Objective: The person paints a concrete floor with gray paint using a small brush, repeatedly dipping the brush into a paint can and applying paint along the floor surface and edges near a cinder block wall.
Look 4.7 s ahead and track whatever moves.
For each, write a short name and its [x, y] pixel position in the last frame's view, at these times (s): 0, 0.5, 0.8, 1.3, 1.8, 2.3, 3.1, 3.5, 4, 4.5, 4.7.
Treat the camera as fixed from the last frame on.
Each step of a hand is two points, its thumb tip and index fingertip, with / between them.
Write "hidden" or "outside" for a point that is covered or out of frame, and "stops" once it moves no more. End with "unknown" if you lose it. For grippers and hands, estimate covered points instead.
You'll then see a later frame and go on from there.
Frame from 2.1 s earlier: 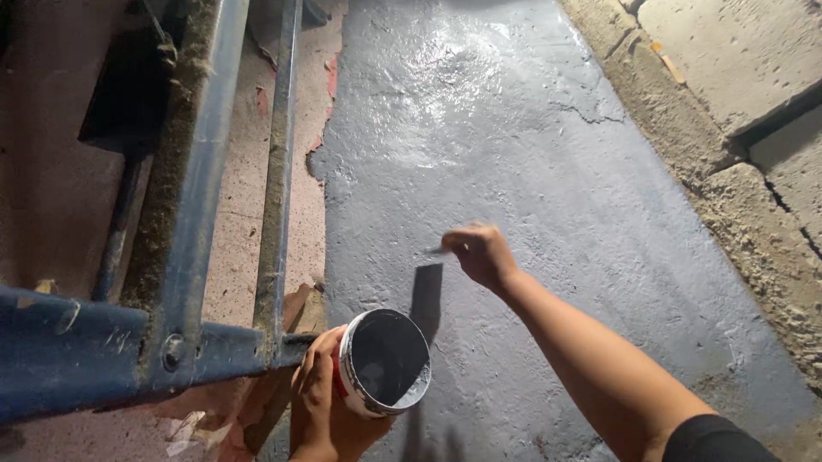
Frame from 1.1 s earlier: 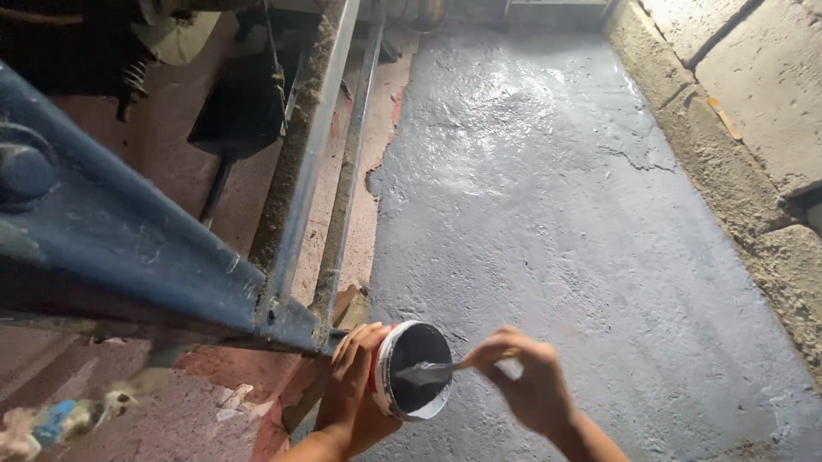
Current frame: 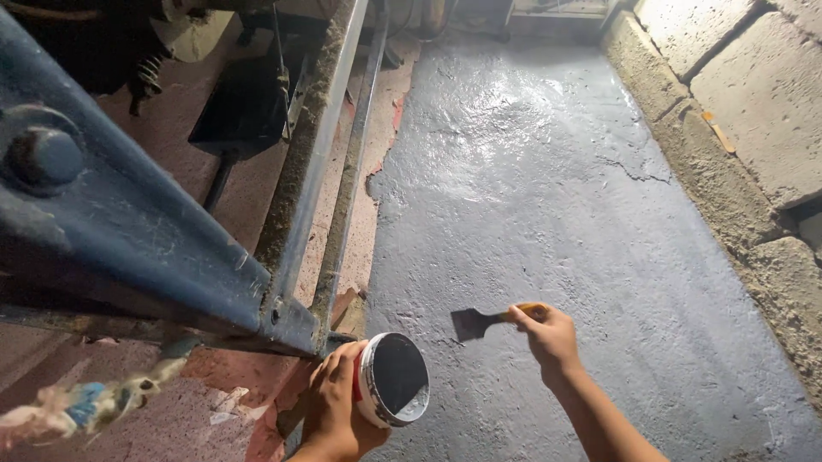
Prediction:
small red and white paint can: [390, 381] [390, 376] [395, 378] [393, 380] [401, 376] [404, 376] [384, 392] [399, 392] [409, 405] [412, 409] [390, 398]
small yellow-handled paintbrush: [501, 317] [484, 454] [474, 313] [480, 343] outside [511, 372] [459, 319] [499, 412] [472, 401] [444, 390] [482, 331]
left hand: [387, 414]/[364, 335] [387, 412]/[362, 331] [393, 414]/[364, 332] [399, 413]/[365, 335] [402, 415]/[373, 331] [406, 411]/[376, 333] [388, 431]/[353, 346] [401, 429]/[372, 348] [415, 436]/[399, 355] [402, 425]/[389, 353] [388, 440]/[359, 352]
right hand: [514, 310]/[511, 309] [492, 460]/[488, 458] [476, 329]/[473, 325] [482, 350]/[480, 347] outside [526, 393]/[513, 389] [470, 334]/[455, 332] [513, 419]/[509, 412] [431, 440]/[418, 438] [452, 380]/[445, 380] [495, 321]/[490, 320]

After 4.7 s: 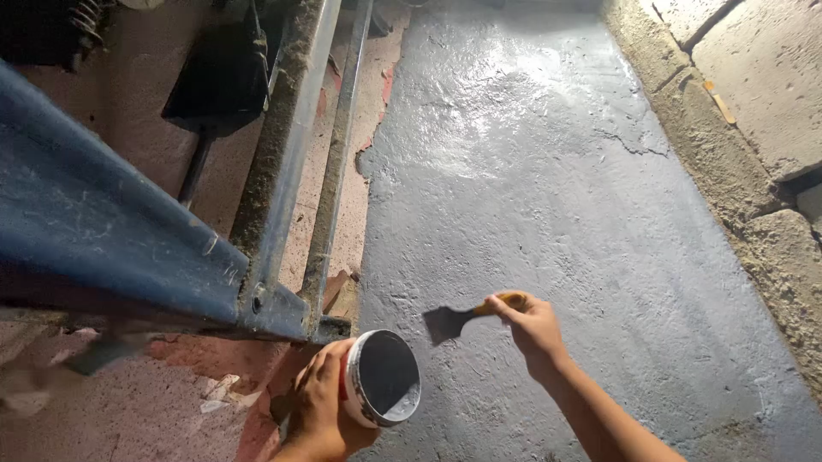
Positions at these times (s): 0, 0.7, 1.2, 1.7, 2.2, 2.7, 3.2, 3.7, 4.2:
small yellow-handled paintbrush: [475, 312] [459, 354] [471, 455] [469, 318] [460, 323] [449, 312] [471, 428] [470, 274] hidden
left hand: [379, 420]/[349, 333] [382, 413]/[353, 330] [380, 402]/[347, 332] [388, 410]/[347, 332] [377, 417]/[344, 340] [373, 404]/[346, 336] [376, 415]/[345, 337] [394, 415]/[356, 337] [393, 413]/[363, 333]
right hand: [489, 302]/[483, 301] [466, 363]/[463, 362] outside [471, 331]/[466, 332] [457, 326]/[454, 327] [449, 314]/[447, 317] [486, 447]/[478, 444] [468, 272]/[466, 273] outside

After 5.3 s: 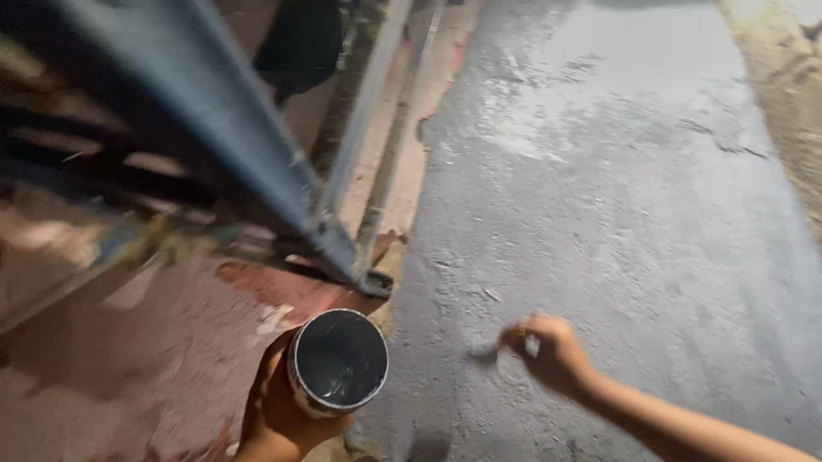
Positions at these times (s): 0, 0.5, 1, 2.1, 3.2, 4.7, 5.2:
small red and white paint can: [338, 363] [291, 444] [336, 403] [365, 365] [330, 347] [332, 346] [332, 338]
small yellow-handled paintbrush: [502, 346] [471, 444] [471, 302] hidden [432, 280] [425, 348] [397, 349]
left hand: [356, 400]/[316, 314] outside/[246, 402] [354, 450]/[303, 365] [366, 398]/[354, 315] [327, 387]/[301, 299] [333, 392]/[305, 298] [333, 378]/[305, 297]
right hand: [507, 337]/[502, 340] outside [488, 305]/[482, 300] [395, 380]/[380, 378] [432, 278]/[428, 280] [427, 349]/[425, 360] [409, 352]/[404, 356]

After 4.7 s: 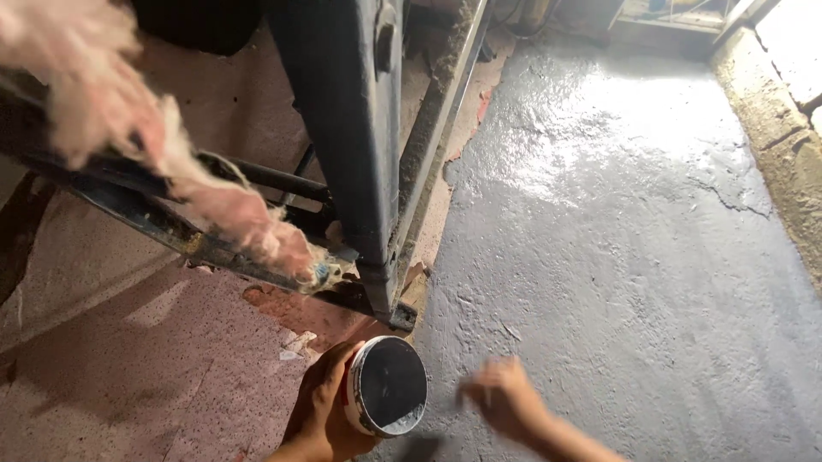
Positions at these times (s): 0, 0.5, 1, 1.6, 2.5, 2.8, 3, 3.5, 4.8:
small red and white paint can: [387, 386] [390, 379] [390, 391] [399, 392] [397, 398] [389, 388] [393, 391] [402, 404] [363, 373]
small yellow-handled paintbrush: [465, 391] [440, 391] [470, 273] [485, 291] [491, 313] outside [503, 391] hidden [448, 376]
left hand: [387, 436]/[361, 335] [389, 421]/[364, 334] [385, 430]/[363, 340] [394, 438]/[374, 339] [389, 450]/[373, 341] [386, 427]/[363, 340] [387, 437]/[371, 342] [383, 405]/[396, 350] [368, 408]/[336, 333]
right hand: [467, 393]/[464, 403] [452, 395]/[447, 399] [476, 280]/[465, 279] [484, 305]/[478, 304] [495, 324]/[487, 324] outside/[496, 461] [519, 404]/[520, 395] [409, 443]/[402, 440] [455, 379]/[447, 378]

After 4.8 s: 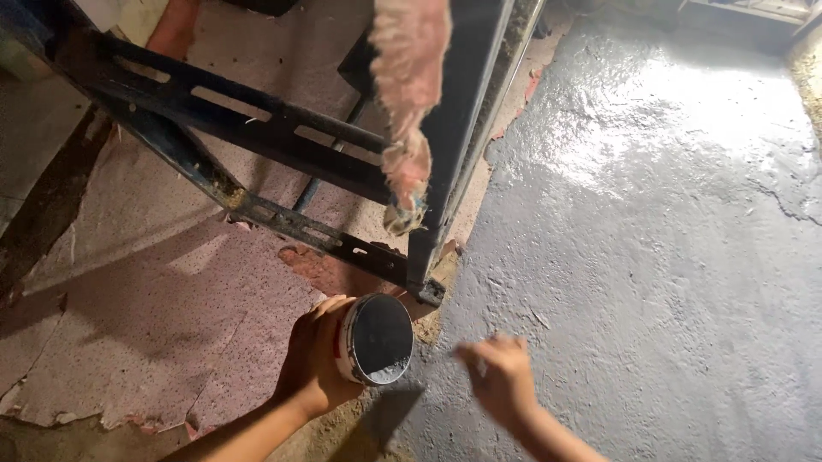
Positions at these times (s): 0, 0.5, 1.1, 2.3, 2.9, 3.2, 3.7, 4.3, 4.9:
small red and white paint can: [375, 340] [370, 324] [356, 312] [362, 326] [364, 322] [368, 325] [367, 320] [391, 343] [395, 342]
small yellow-handled paintbrush: [459, 353] [454, 348] [469, 317] [409, 330] [405, 405] [438, 335] [433, 368] [454, 401] [451, 369]
left hand: [377, 375]/[351, 299] [366, 365]/[342, 287] [362, 351]/[319, 279] [362, 367]/[332, 291] [370, 364]/[331, 285] [363, 367]/[336, 286] [367, 362]/[335, 285] [388, 379]/[367, 298] [391, 382]/[373, 297]
right hand: [465, 356]/[457, 354] [457, 351]/[452, 350] [471, 327]/[469, 321] [412, 336]/[405, 335] [404, 429]/[397, 421] [447, 330]/[437, 328] [436, 370]/[429, 371] [464, 401]/[458, 400] [457, 371]/[452, 370]

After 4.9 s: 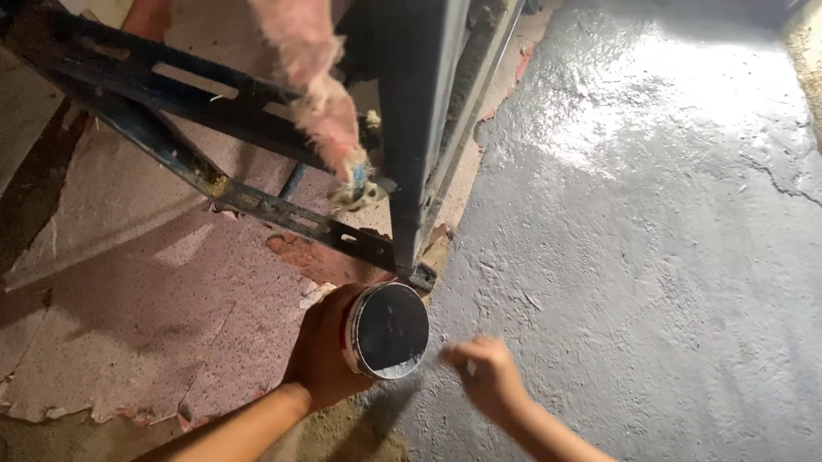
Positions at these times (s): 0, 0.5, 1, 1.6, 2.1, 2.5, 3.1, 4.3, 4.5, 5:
small red and white paint can: [385, 331] [390, 335] [394, 338] [389, 333] [383, 331] [389, 340] [390, 339] [409, 386] [427, 390] [592, 374]
small yellow-handled paintbrush: [443, 358] [442, 374] [441, 387] [446, 336] [470, 325] [460, 438] hidden hidden [622, 375] [731, 390]
left hand: [381, 372]/[362, 287] [391, 373]/[368, 292] [395, 379]/[373, 292] [395, 372]/[363, 288] [390, 373]/[359, 285] [397, 377]/[372, 296] [393, 385]/[368, 299] [387, 377]/[395, 321] [401, 381]/[417, 344] [578, 392]/[583, 332]
right hand: [449, 360]/[444, 359] [462, 433]/[454, 437] [448, 380]/[442, 384] [448, 347]/[440, 348] [473, 342]/[465, 337] [461, 411]/[453, 414] outside/[456, 457] [516, 447]/[501, 438] [641, 381]/[628, 364] [759, 399]/[781, 392]

